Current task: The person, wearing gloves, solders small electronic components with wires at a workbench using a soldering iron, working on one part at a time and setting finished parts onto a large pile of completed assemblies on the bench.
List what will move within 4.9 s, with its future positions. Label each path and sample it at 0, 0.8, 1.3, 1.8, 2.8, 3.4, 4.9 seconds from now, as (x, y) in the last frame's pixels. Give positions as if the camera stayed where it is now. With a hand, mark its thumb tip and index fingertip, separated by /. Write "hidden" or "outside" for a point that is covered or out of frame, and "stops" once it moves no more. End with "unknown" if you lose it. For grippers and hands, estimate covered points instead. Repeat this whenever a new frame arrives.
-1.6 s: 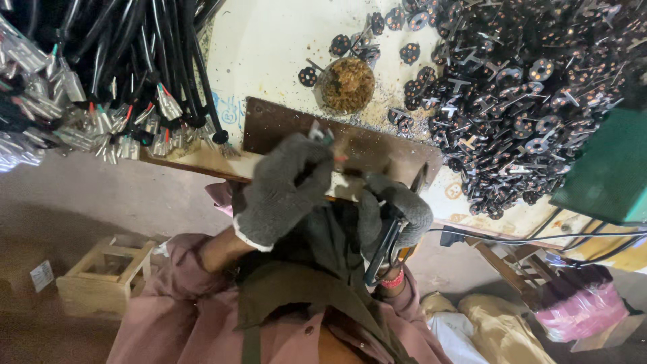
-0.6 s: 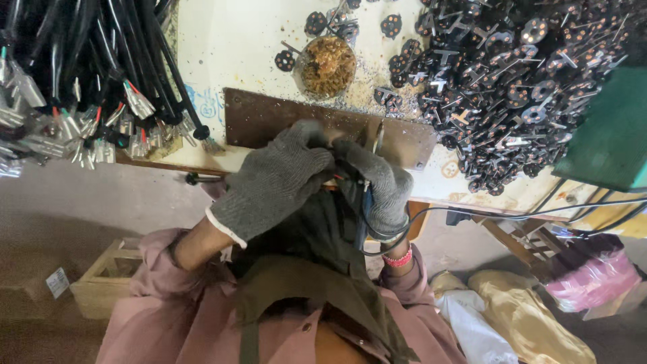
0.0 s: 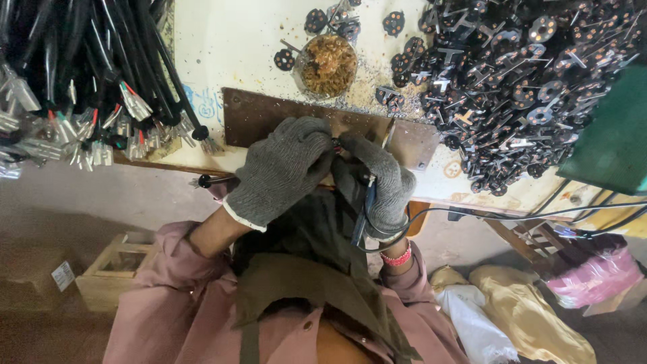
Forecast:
soldering iron with blue handle: (370, 187) (374, 210) (368, 207) (368, 202) (369, 207) (371, 206) (436, 225)
black cable with colored wires: (268, 170) (267, 169) (266, 171) (266, 169) (266, 169) (268, 168) (243, 162)
left hand: (328, 154)/(324, 146) (330, 152)/(324, 141) (332, 162)/(330, 147) (332, 161)/(331, 143) (333, 163)/(331, 149) (333, 163)/(329, 150) (306, 141)/(303, 132)
right hand: (340, 163)/(354, 141) (352, 191)/(366, 179) (346, 196)/(360, 183) (348, 195)/(359, 182) (348, 188)/(359, 181) (349, 199)/(360, 185) (415, 183)/(424, 174)

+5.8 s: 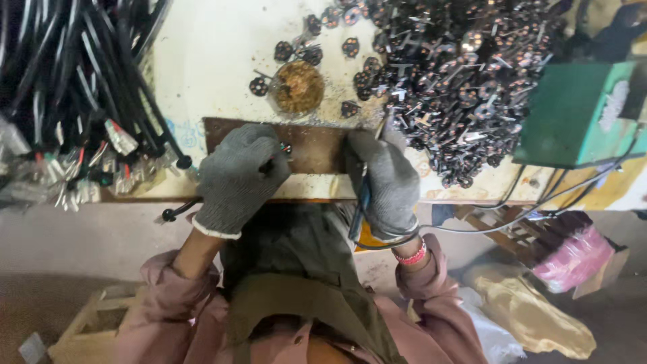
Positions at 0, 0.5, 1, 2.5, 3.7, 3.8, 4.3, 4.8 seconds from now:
soldering iron with blue handle: (365, 180) (399, 202) (359, 192) (383, 182) (412, 195) (368, 206) (369, 193) (368, 200)
black cable with colored wires: (227, 182) (232, 183) (259, 188) hidden hidden hidden hidden hidden
black cable with colored wires: hidden hidden hidden hidden (326, 202) (295, 209) (285, 198) (287, 206)
left hand: (277, 153)/(275, 155) (276, 150)/(275, 154) (312, 181)/(311, 165) (240, 95)/(204, 96) (306, 214)/(312, 197) (305, 216)/(306, 195) (302, 196)/(303, 180) (308, 204)/(305, 183)
right hand: (352, 160)/(353, 142) (384, 179)/(386, 170) (343, 170)/(351, 164) (366, 160)/(382, 153) (356, 176)/(366, 164) (348, 175)/(354, 170) (330, 185)/(354, 163) (323, 189)/(352, 168)

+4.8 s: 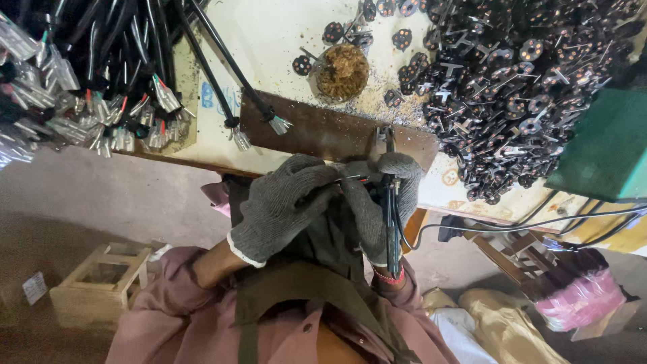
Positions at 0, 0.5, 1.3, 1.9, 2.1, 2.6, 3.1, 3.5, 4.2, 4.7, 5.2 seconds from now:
soldering iron with blue handle: (390, 200) (393, 201) (409, 186) (378, 182) (395, 218) (383, 217) (371, 211) (378, 210) (377, 209) (374, 212) (424, 221)
black cable with colored wires: (308, 192) (306, 193) (266, 134) (290, 168) (284, 173) (287, 174) (292, 175) (292, 176) (292, 174) (294, 173) (281, 173)
round black contact disc: (384, 133) (384, 133) (384, 133) (346, 140) (347, 142) (347, 142) (349, 143) hidden hidden (348, 144) (339, 147)
left hand: (331, 193)/(331, 172) (331, 195)/(332, 186) (316, 109)/(310, 103) (330, 154)/(324, 147) (336, 156)/(330, 150) (339, 158)/(334, 151) (344, 158)/(337, 153) (345, 164)/(344, 149) (342, 164)/(342, 151) (342, 167)/(342, 156) (335, 157)/(332, 155)
right hand: (347, 181)/(380, 165) (351, 191)/(385, 166) (377, 156)/(405, 145) (353, 166)/(377, 157) (379, 196)/(381, 186) (376, 211)/(384, 191) (352, 198)/(366, 187) (357, 199)/(368, 186) (361, 199)/(372, 182) (363, 202)/(368, 190) (411, 202)/(404, 186)

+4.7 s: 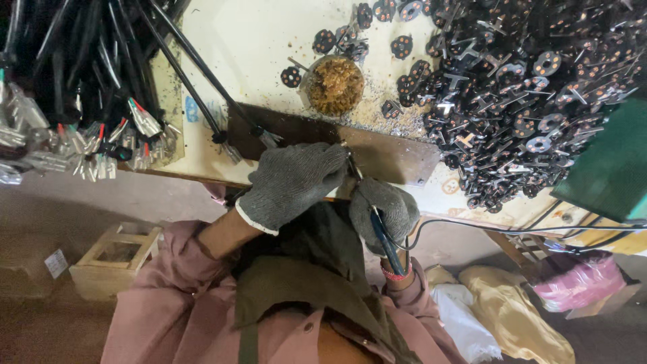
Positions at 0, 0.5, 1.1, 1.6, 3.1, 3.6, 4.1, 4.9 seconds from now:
soldering iron with blue handle: (373, 213) (421, 233) (365, 219) (383, 205) (395, 205) (374, 202) (375, 203) (379, 201)
black cable with colored wires: (288, 180) (275, 181) (281, 181) (289, 186) (264, 131) (285, 189) (285, 183) (286, 181)
round black contact disc: (345, 149) (335, 154) (337, 153) (337, 152) (300, 56) (340, 164) (343, 159) (345, 160)
left hand: (339, 173)/(338, 162) (331, 163)/(328, 161) (332, 165)/(328, 158) (328, 187)/(323, 166) (307, 86)/(298, 83) (330, 193)/(331, 176) (333, 176)/(334, 163) (335, 171)/(336, 155)
right hand: (362, 203)/(367, 190) (409, 214)/(402, 193) (342, 204)/(351, 190) (348, 192)/(375, 172) (362, 178)/(384, 171) (347, 184)/(363, 166) (362, 182)/(368, 167) (348, 175)/(363, 159)

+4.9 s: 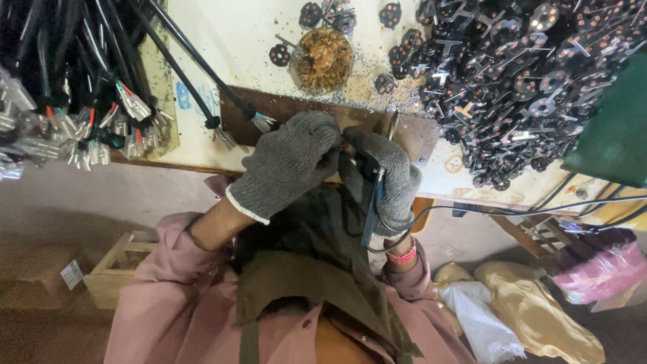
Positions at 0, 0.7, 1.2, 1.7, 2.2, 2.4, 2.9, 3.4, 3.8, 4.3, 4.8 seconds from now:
soldering iron with blue handle: (379, 182) (367, 208) (370, 207) (378, 206) (369, 206) (368, 205) (376, 209) (410, 227) (439, 153) (431, 153) (366, 193)
black cable with colored wires: (283, 167) (287, 168) (285, 172) (285, 169) (286, 170) (283, 169) (287, 170) (253, 168) (256, 162) stops
round black contact disc: (343, 143) (343, 143) (345, 146) (346, 144) (346, 146) (346, 147) (346, 150) (326, 141) (309, 134) stops
left hand: (333, 156)/(333, 138) (339, 159)/(335, 142) (336, 163)/(340, 144) (338, 158)/(338, 142) (340, 167)/(339, 147) (338, 165)/(337, 148) (339, 165)/(336, 150) (304, 145)/(301, 137) stops
right hand: (346, 158)/(360, 139) (350, 197)/(364, 188) (347, 196)/(363, 183) (356, 191)/(370, 181) (351, 189)/(360, 182) (352, 189)/(361, 180) (356, 192)/(363, 185) (395, 182)/(397, 178) (424, 95)/(439, 92) (402, 113)/(423, 101) (356, 173)/(365, 153)

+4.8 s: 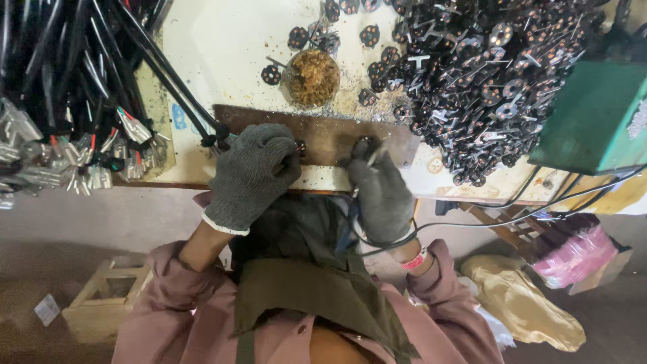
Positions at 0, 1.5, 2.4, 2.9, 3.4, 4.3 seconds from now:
soldering iron with blue handle: (356, 197) (353, 180) (383, 170) (351, 213) (395, 184) (375, 189)
black cable with colored wires: (251, 174) (285, 167) hidden hidden hidden hidden
black cable with colored wires: (177, 79) (177, 79) (139, 58) (300, 157) (299, 195) (289, 189)
round black contact disc: (363, 148) hidden (361, 127) stops
left hand: (292, 157)/(290, 148) (289, 186)/(290, 165) (180, 104)/(136, 60) (272, 162)/(280, 172) (298, 202)/(303, 192) (314, 189)/(312, 172)
right hand: (345, 179)/(353, 160) (336, 164)/(350, 154) (358, 153)/(375, 142) (374, 179)/(382, 170) (363, 156)/(348, 152) (332, 180)/(351, 166)

